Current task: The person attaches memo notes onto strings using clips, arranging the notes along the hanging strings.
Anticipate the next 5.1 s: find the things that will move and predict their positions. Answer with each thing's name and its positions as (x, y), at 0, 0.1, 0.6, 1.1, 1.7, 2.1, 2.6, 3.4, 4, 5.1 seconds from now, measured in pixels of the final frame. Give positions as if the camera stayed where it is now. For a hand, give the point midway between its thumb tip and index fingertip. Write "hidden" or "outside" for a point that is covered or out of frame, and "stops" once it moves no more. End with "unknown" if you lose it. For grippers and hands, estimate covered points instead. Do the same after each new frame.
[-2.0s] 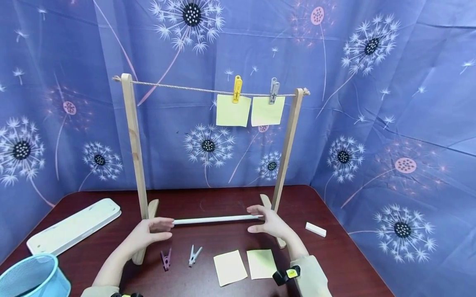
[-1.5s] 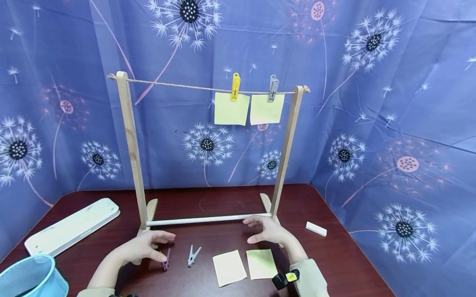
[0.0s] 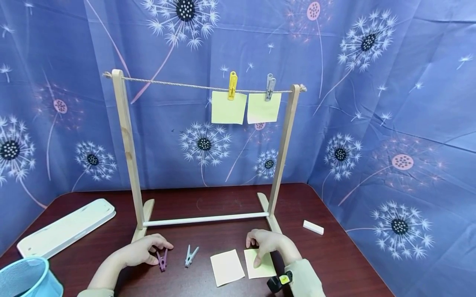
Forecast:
purple clothespin: (162, 261) (162, 261) (167, 262) (169, 259) (170, 257) (170, 256) (171, 247) (170, 235) (171, 223) (180, 185)
yellow memo note: (260, 264) (260, 264) (261, 262) (260, 261) (261, 260) (260, 261) (261, 256) (252, 243) (248, 237) (221, 194)
left hand: (168, 256) (168, 256) (169, 257) (170, 256) (170, 253) (170, 250) (171, 242) (168, 228) (170, 217) (177, 176)
right hand: (255, 258) (256, 258) (256, 257) (255, 256) (256, 256) (256, 256) (255, 250) (251, 235) (249, 228) (225, 187)

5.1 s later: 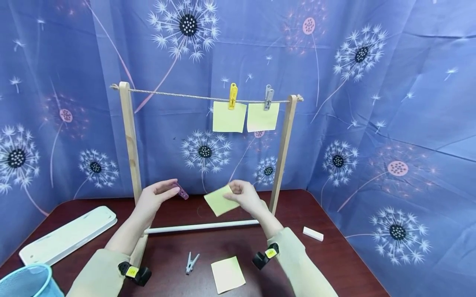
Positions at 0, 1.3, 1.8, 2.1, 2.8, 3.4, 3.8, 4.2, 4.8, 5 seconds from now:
purple clothespin: (181, 192) (195, 101) (192, 84) (192, 76) (194, 84) (197, 89) (197, 89) (197, 88) (197, 95) (198, 97)
yellow memo note: (222, 200) (199, 133) (197, 127) (196, 123) (197, 118) stops
left hand: (179, 183) (194, 95) (194, 78) (194, 71) (198, 71) (201, 75) (202, 76) (202, 74) (203, 81) (202, 83)
right hand: (226, 194) (209, 125) (208, 120) (207, 116) (208, 111) stops

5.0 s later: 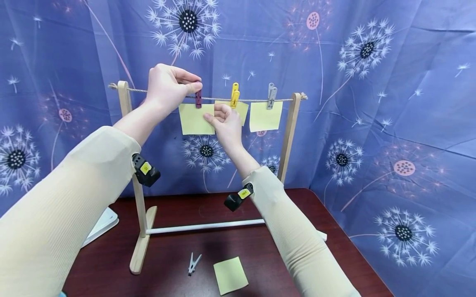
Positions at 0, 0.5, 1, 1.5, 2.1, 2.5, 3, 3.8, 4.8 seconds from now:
left hand: (203, 81) (203, 84) (202, 87) (202, 87) (203, 86) (203, 85) (195, 79) (203, 140) (198, 205)
right hand: (208, 111) (207, 111) (206, 112) (208, 116) (212, 123) (215, 127) (220, 132) (225, 156) (227, 204)

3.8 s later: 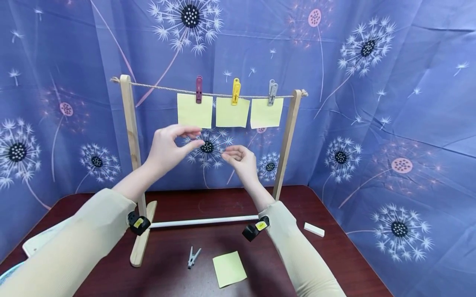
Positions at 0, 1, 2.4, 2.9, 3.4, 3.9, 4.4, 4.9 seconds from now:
left hand: (204, 135) (198, 200) (197, 241) (196, 245) (195, 252) stops
right hand: (226, 152) (227, 199) (221, 234) (221, 245) (222, 257) (221, 264) (224, 267) (225, 270)

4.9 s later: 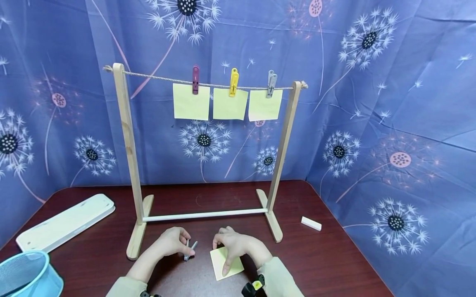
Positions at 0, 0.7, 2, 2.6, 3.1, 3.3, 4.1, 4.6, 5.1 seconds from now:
pale blue-gray clothespin: (190, 250) (190, 250) (190, 245) (191, 243) (192, 244) (192, 244) (192, 243) (192, 240) (183, 231)
yellow memo note: (227, 262) (226, 261) (225, 252) (224, 238) (223, 234) stops
left hand: (193, 247) (193, 247) (193, 246) (196, 245) (197, 249) (197, 248) (198, 247) (198, 244) (191, 233)
right hand: (222, 263) (221, 260) (221, 244) (226, 229) (228, 227) stops

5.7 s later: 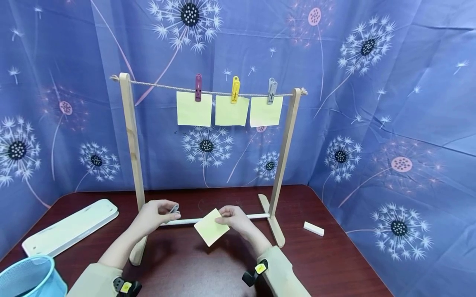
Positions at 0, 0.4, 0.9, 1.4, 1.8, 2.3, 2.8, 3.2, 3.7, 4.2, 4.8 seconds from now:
pale blue-gray clothespin: (174, 210) (173, 190) (171, 168) (166, 136) (162, 107) (159, 85) (159, 72) (154, 65) (155, 69) (155, 73) (157, 79)
yellow memo note: (212, 228) (203, 214) (189, 193) (172, 161) (162, 144) (158, 125) (159, 116) (155, 113) (157, 109) stops
left hand: (182, 211) (179, 191) (177, 167) (172, 134) (167, 106) (165, 81) (165, 66) (159, 58) (159, 56) (161, 57) (163, 62)
right hand: (217, 220) (210, 207) (197, 187) (183, 154) (175, 137) (173, 118) (173, 111) (170, 109) (172, 104) stops

